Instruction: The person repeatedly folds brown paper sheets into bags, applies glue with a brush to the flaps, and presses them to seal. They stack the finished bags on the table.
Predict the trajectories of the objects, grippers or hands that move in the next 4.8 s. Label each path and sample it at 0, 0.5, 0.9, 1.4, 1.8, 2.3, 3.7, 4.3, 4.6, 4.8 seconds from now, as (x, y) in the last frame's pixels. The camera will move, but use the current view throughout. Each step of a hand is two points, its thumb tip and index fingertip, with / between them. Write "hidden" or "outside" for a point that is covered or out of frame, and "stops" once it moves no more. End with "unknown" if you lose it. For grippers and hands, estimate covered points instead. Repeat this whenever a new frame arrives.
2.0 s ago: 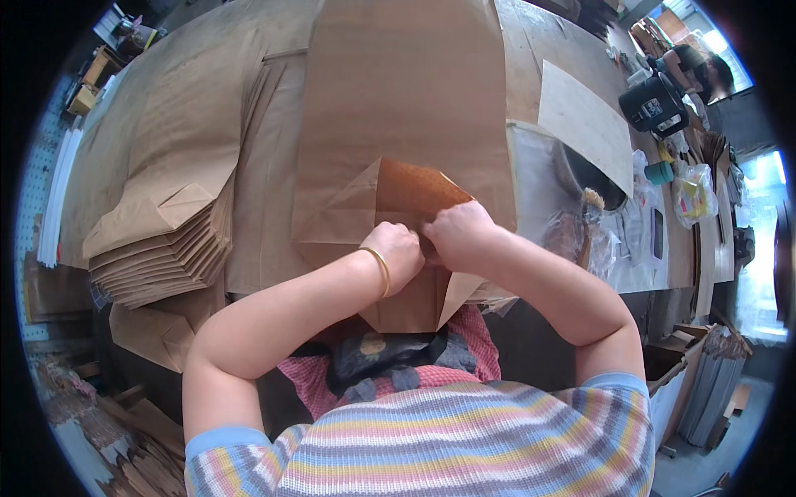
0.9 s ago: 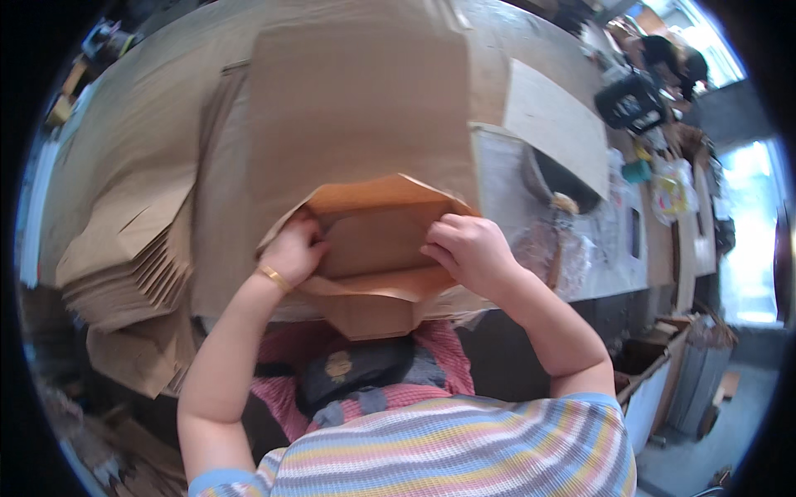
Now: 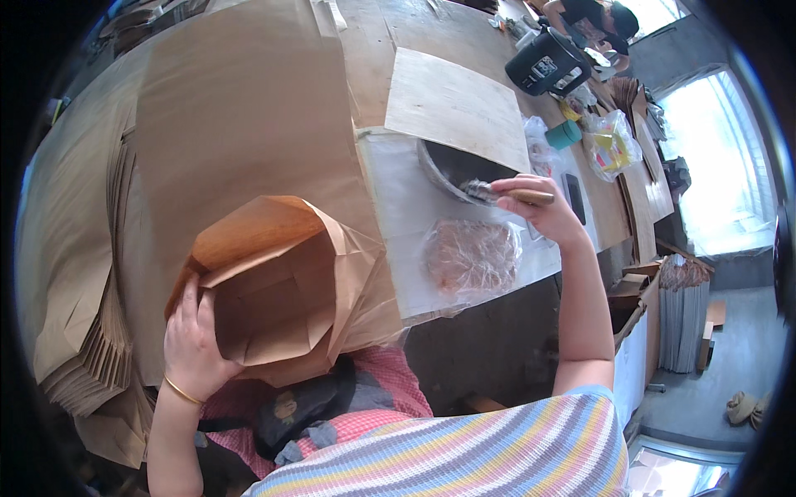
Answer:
brown paper bag: (255, 180) (232, 218) (228, 219) (241, 215) (241, 214) (251, 213) (247, 222) (251, 219) (244, 223) (244, 221)
wooden-handled glue brush: (504, 193) (290, 287) (299, 282) (323, 285) (307, 264) (261, 291) (286, 221) (346, 357) (332, 401) (256, 362)
left hand: (235, 356)/(210, 296) (251, 349)/(200, 261) (264, 344)/(218, 263) (235, 344)/(224, 319) (233, 333)/(224, 315) (233, 283)/(222, 280) (256, 324)/(233, 286) (248, 301)/(227, 260) (240, 295)/(227, 261) (232, 284)/(230, 260)
right hand: (503, 195)/(498, 188) (275, 280)/(274, 288) (283, 276)/(290, 284) (325, 289)/(316, 278) (304, 264)/(297, 254) (242, 290)/(249, 294) (318, 211)/(289, 209) (360, 371)/(340, 358) (331, 403)/(315, 393) (279, 379)/(256, 369)

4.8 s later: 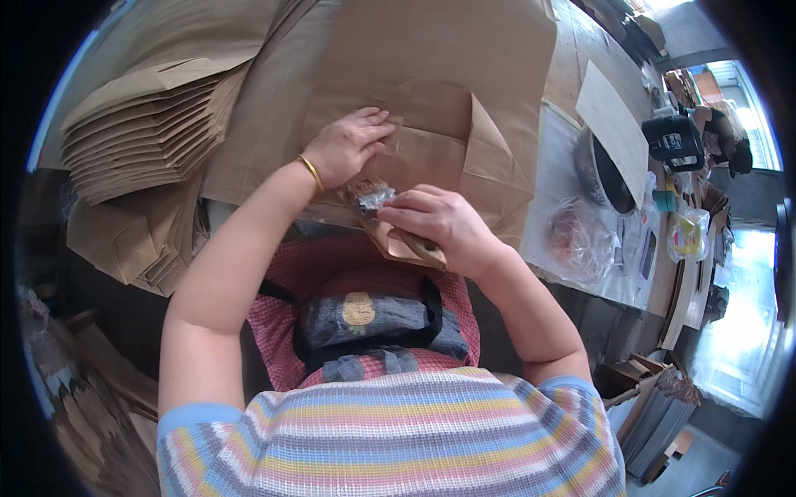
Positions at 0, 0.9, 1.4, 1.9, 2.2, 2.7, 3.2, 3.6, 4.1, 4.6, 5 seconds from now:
brown paper bag: (429, 99) (428, 104) (425, 100) (434, 85) (444, 78) (437, 71) (426, 68) (427, 81) (428, 95) (430, 97) (432, 91)
wooden-handled glue brush: (393, 219) (521, 202) (502, 92) (499, 118) (605, 225) stops
left hand: (379, 145)/(388, 124) (375, 152)/(389, 128) (374, 156)/(380, 132) (374, 154)/(372, 137) (364, 154)/(365, 138) (358, 154)/(357, 137) (361, 151)/(361, 136) (349, 126)/(348, 115) (344, 154)/(355, 138) (342, 210)/(367, 198) (361, 178)/(350, 172)
right hand: (406, 247)/(390, 224) (509, 204)/(508, 195) (480, 92)/(478, 94) (491, 133)/(493, 109) (594, 241)/(601, 218) unknown

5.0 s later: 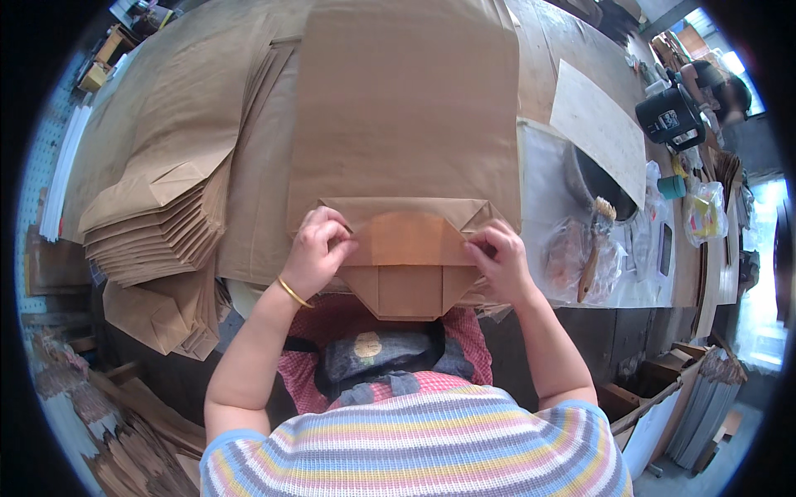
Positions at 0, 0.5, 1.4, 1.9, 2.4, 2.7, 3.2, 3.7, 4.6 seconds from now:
brown paper bag: (405, 143) (407, 145) (403, 90) (157, 121) (185, 119) stops
brown paper bag: hidden hidden (420, 279) (420, 279) (405, 142) (409, 153) (411, 148) (411, 151) (404, 153)
left hand: (352, 245)/(340, 242) (375, 205)/(344, 212) (400, 200)/(392, 187) (130, 207)/(141, 189) (281, 220)/(288, 199) (348, 193)/(339, 176) (375, 252)/(384, 200) (344, 213)/(340, 170) (371, 167)/(380, 157)
right hand: (466, 247)/(473, 245) (439, 205)/(463, 216) (471, 228)/(469, 207) (418, 251)/(412, 237) (486, 220)/(489, 193) (470, 195)/(470, 178) (422, 253)/(422, 201) (470, 211)/(469, 188) (377, 219)/(384, 217)

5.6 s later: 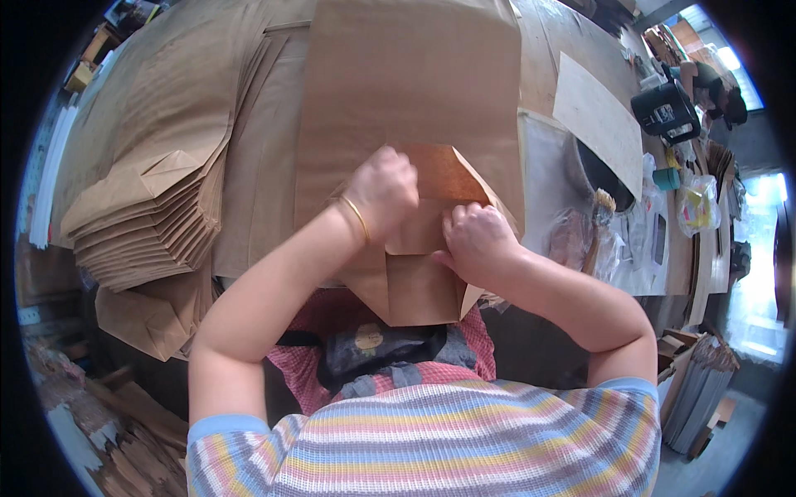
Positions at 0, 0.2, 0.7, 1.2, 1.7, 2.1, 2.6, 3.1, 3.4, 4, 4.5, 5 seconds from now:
wooden-handled glue brush: (597, 232) (597, 232) (597, 232) (597, 232) (624, 225) (633, 198) (608, 204) (445, 221) (499, 234) (483, 204) (510, 206) (502, 227)
left hand: (399, 201)/(395, 200) (402, 251)/(398, 244) (346, 220)/(352, 201) (367, 215)/(359, 207) (357, 256)/(367, 210) (350, 260)/(351, 219) (376, 265)/(369, 165) (387, 261)/(382, 169) (387, 256)/(381, 184) (363, 241)/(352, 235) (371, 235)/(369, 217) (351, 260)/(361, 231)
right hand: (450, 252)/(459, 238) (450, 242)/(439, 216) (492, 248)/(480, 222) (466, 220)/(473, 215) (614, 245)/(616, 229) (631, 193)/(627, 192) (618, 196)/(607, 195) (438, 208)/(435, 218) (497, 221)/(498, 226) (475, 206)/(470, 196) (510, 199)/(507, 196) (501, 245)/(499, 224)

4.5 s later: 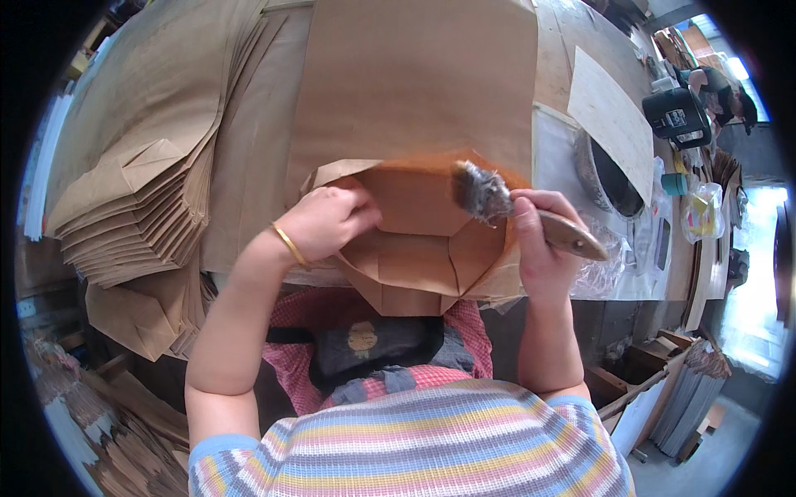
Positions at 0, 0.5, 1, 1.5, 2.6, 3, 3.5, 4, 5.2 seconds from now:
wooden-handled glue brush: (522, 211) (514, 235) (461, 272) (510, 218) (514, 150) (472, 147) (464, 146) (443, 165) (416, 331)
left hand: (369, 232)/(368, 212) (347, 259)/(358, 227) (345, 250)/(355, 227) (366, 211)/(355, 207) (377, 175)/(374, 173) (340, 179)/(348, 144) (358, 183)/(349, 141) (368, 222)/(369, 173) (370, 191)/(378, 167)
right hand: (522, 203)/(519, 199) (510, 253)/(510, 231) (477, 298)/(460, 282) (497, 228)/(500, 206) (536, 171)/(517, 147) (505, 161)/(482, 143) (500, 159)/(475, 142) (474, 170)/(447, 160) (426, 347)/(414, 330)

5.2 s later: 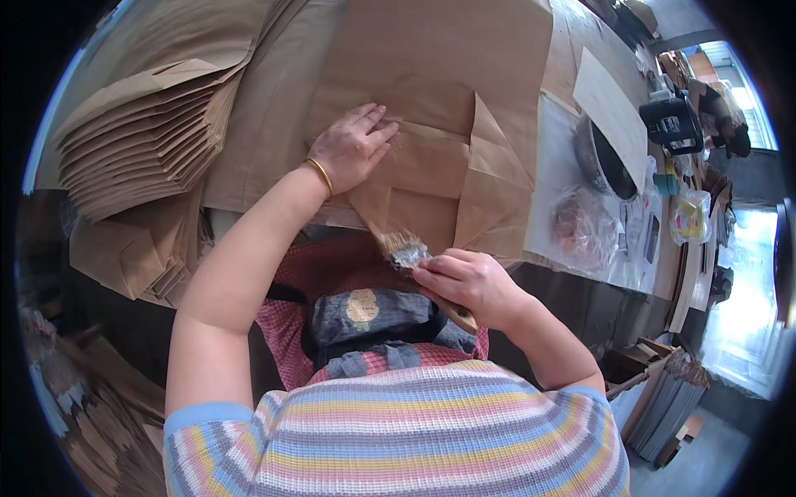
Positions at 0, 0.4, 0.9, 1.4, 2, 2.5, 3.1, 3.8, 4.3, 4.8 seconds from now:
brown paper bag: (429, 99) (431, 98) (433, 94) (433, 83) (432, 90) (436, 91) (434, 94) (432, 90) (436, 83) (440, 85)
wooden-handled glue brush: (425, 273) (459, 277) (508, 100) (452, 79) (605, 199) (604, 207) stops
left hand: (382, 144)/(392, 122) (375, 145)/(387, 123) (373, 151)/(387, 128) (374, 152)/(373, 131) (354, 139)/(362, 113) (344, 137)/(350, 131) (337, 195)/(369, 186) (367, 157)/(353, 160) (380, 143)/(361, 138) (390, 200)/(381, 133)
right hand: (432, 296)/(422, 275) (457, 280)/(457, 269) (495, 98)/(496, 101) (439, 82)/(441, 80) (577, 221)/(579, 204) (490, 181)/(482, 164) (491, 246)/(482, 214) (467, 182)/(476, 185) (465, 162)/(474, 164) (454, 195)/(474, 156)

